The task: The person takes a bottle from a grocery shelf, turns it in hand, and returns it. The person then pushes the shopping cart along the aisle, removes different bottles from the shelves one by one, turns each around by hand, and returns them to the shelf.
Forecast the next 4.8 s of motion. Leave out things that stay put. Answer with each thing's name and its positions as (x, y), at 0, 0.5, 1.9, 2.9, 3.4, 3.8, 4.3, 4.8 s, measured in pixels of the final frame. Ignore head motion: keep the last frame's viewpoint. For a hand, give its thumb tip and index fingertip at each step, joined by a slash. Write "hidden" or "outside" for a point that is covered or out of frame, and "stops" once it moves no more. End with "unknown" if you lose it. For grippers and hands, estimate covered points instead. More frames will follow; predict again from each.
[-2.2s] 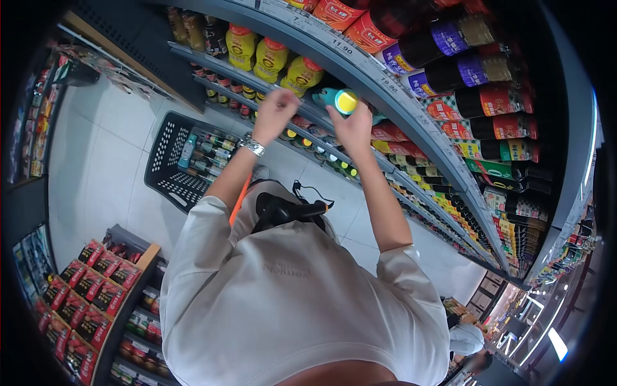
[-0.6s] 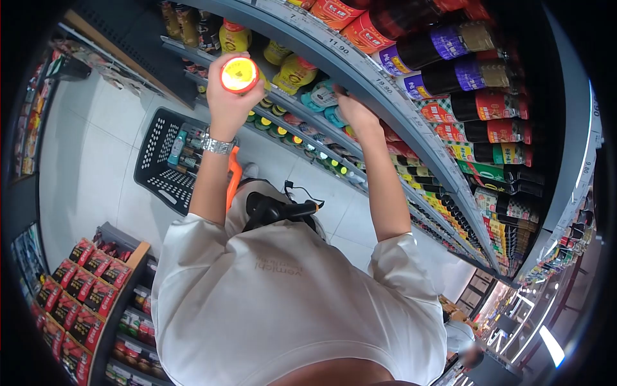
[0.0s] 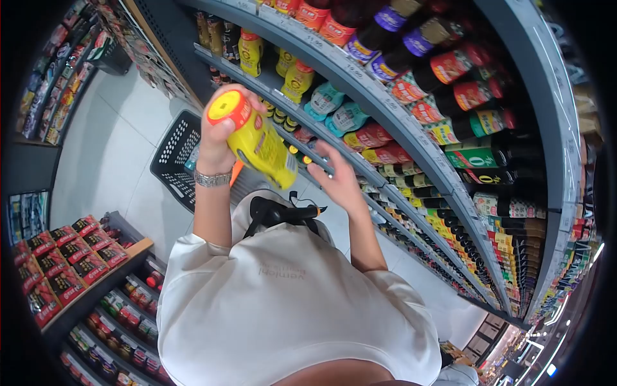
yellow squeeze bottle with red cap: (255, 141) (357, 251) (255, 237) (214, 220) (263, 244) (338, 261) (371, 272) (354, 275)
left hand: (231, 122)/(247, 91) (363, 210)/(389, 211) (225, 187)/(255, 176) (188, 189)/(211, 178) (255, 176)/(291, 189) (355, 195)/(373, 215) (390, 222)/(405, 236) (371, 224)/(385, 233)
right hand: (313, 167)/(325, 143) (382, 248)/(330, 249) (274, 217)/(247, 224) (225, 233)/(193, 209) (286, 247)/(241, 227) (358, 261)/(320, 250) (387, 269)/(366, 262) (362, 276)/(348, 263)

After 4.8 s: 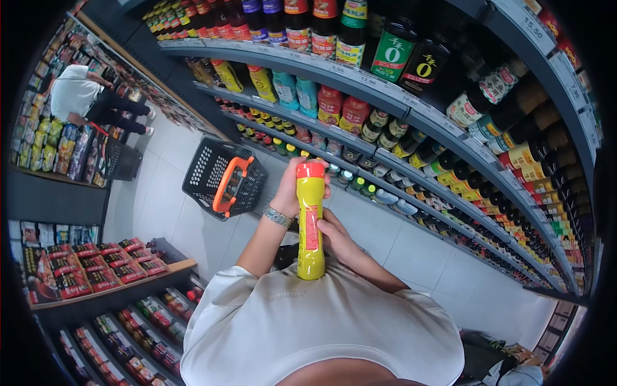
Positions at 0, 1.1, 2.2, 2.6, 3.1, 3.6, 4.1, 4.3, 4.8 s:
yellow squeeze bottle with red cap: (310, 221) (288, 165) (294, 183) (297, 197) (306, 210) (336, 217) (349, 212) (348, 200) (298, 141)
left hand: (303, 156)/(326, 164) (234, 99)/(246, 97) (254, 135)/(263, 133) (284, 141)/(314, 147) (321, 165)/(350, 169) (343, 179)/(348, 169) (320, 182)/(320, 168) (332, 199)/(325, 184) (242, 143)/(238, 124)
right hand: (318, 220)/(307, 212) (257, 124)/(229, 129) (255, 169)/(276, 162) (279, 202)/(278, 190) (341, 208)/(341, 203) (361, 178)/(365, 157) (371, 157)/(340, 157) (364, 142)/(332, 142) (243, 128)/(244, 102)

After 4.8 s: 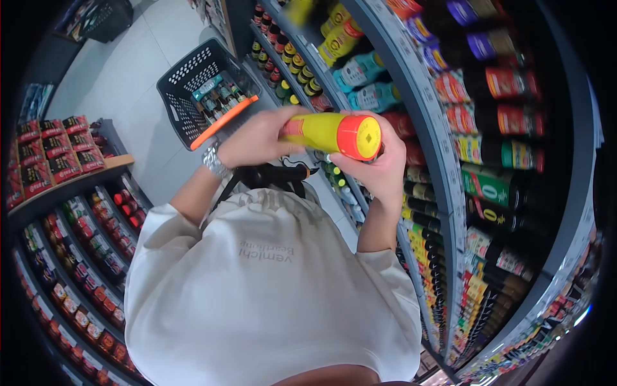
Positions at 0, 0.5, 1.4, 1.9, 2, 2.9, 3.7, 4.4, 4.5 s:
yellow squeeze bottle with red cap: (330, 133) (343, 36) (341, 34) (342, 35) (342, 35) (342, 35) hidden hidden hidden
black shopping cart with orange handle: (206, 95) (206, 95) (206, 95) (206, 95) (210, 95) (226, 115) (259, 151) (281, 184) (284, 188)
left hand: (305, 147)/(311, 113) (297, 41)/(300, 10) (319, 31)/(304, 9) (229, 90)/(224, 85) (213, 112)/(209, 106) (244, 165)/(237, 164) (298, 229)/(292, 225) (324, 267)/(317, 263) (328, 271)/(321, 267)
right hand: (334, 153)/(355, 113) (300, 13)/(330, 1) (313, 4)/(330, 6) (301, 7)/(326, 2) (265, 45)/(280, 26) (256, 152)/(256, 150) (309, 219)/(310, 214) (337, 261)/(336, 256) (342, 265)/(340, 261)

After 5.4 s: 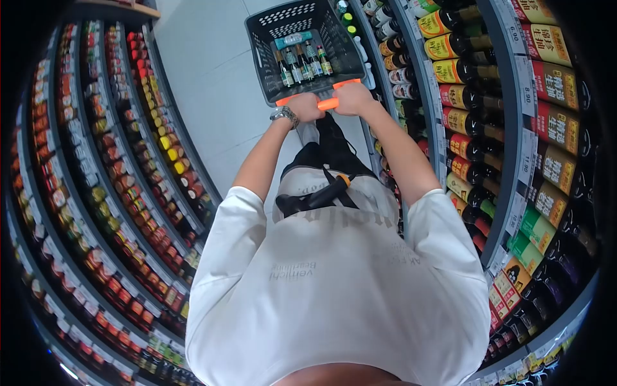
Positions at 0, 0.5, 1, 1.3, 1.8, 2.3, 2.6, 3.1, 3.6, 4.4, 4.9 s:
black shopping cart with orange handle: (304, 54) (331, 122) (360, 196) (361, 231) (374, 265) (384, 284) (386, 294) (387, 307) (391, 317) (393, 329) (395, 334)
left hand: (321, 115)/(315, 112) (332, 167)/(326, 160) (346, 220)/(340, 215) (355, 245)/(349, 238) (364, 271)/(359, 266) (367, 287)/(362, 282) (368, 295)/(365, 290) (368, 304)/(366, 303) (373, 313)/(371, 311) (379, 323)/(378, 322) (379, 331)/(378, 330)
right hand: (342, 110)/(342, 106) (351, 161)/(350, 156) (364, 219)/(364, 212) (372, 243)/(372, 238) (378, 270)/(378, 265) (380, 287)/(380, 281) (381, 295)/(381, 291) (381, 306)/(382, 304) (385, 315)/(385, 313) (389, 326)/(389, 324) (388, 332)/(388, 330)

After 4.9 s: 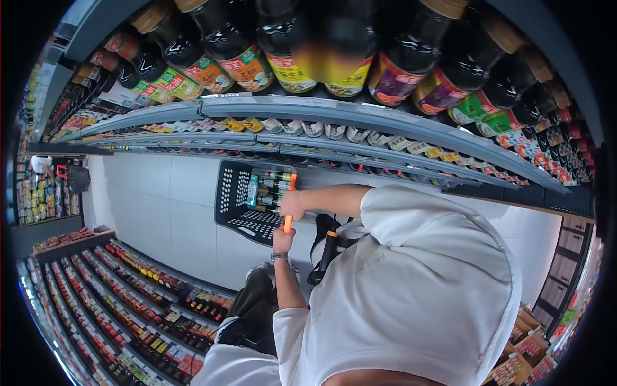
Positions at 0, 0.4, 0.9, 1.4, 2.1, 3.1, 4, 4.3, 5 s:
black shopping cart with orange handle: (255, 201) (274, 203) (294, 208) (314, 212) (343, 211) (360, 200) (357, 206) stops
dark soy sauce bottle with red cap: hidden hidden hidden (581, 178) (581, 178) (585, 185) (549, 252) (549, 250) (545, 260)
left hand: (293, 230)/(291, 232) (323, 239)/(321, 241) (362, 243)/(361, 246) (391, 244)/(390, 248) (426, 246)/(425, 248) (441, 234)/(437, 234) (553, 253)/(549, 259) (551, 263)/(547, 255) (551, 262)/(547, 263)
right hand: (296, 215)/(293, 213) (331, 226)/(327, 223) (368, 230)/(365, 228) (396, 231)/(392, 228) (564, 210)/(568, 210) (589, 187)/(592, 186) (570, 253)/(570, 248) (570, 245)/(568, 241) (564, 249)/(563, 246)

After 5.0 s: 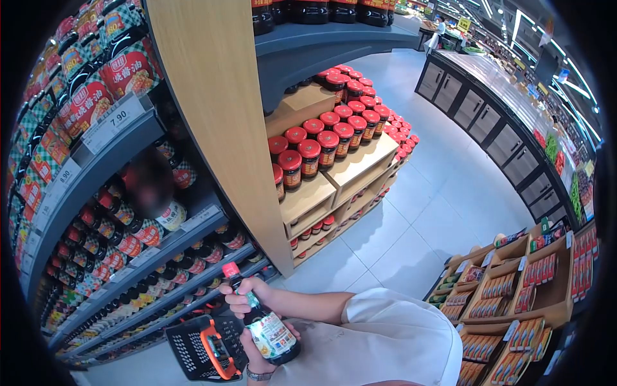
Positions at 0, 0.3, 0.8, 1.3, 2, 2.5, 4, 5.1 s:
dark soy sauce bottle with red cap: (262, 320) (264, 319) (240, 319) (212, 324) (190, 335) (197, 340) (151, 217) hidden
left hand: (241, 327)/(278, 317) (253, 329)/(267, 321) (216, 320)/(258, 318) (194, 325)/(217, 326) (167, 337)/(196, 343) (171, 343)/(206, 350) unknown
right hand: (241, 292)/(233, 291) (233, 300)/(229, 294) (224, 291)/(212, 287) (182, 297)/(181, 291) (169, 306)/(164, 303) (182, 314)/(177, 310) (135, 207)/(132, 208) unknown

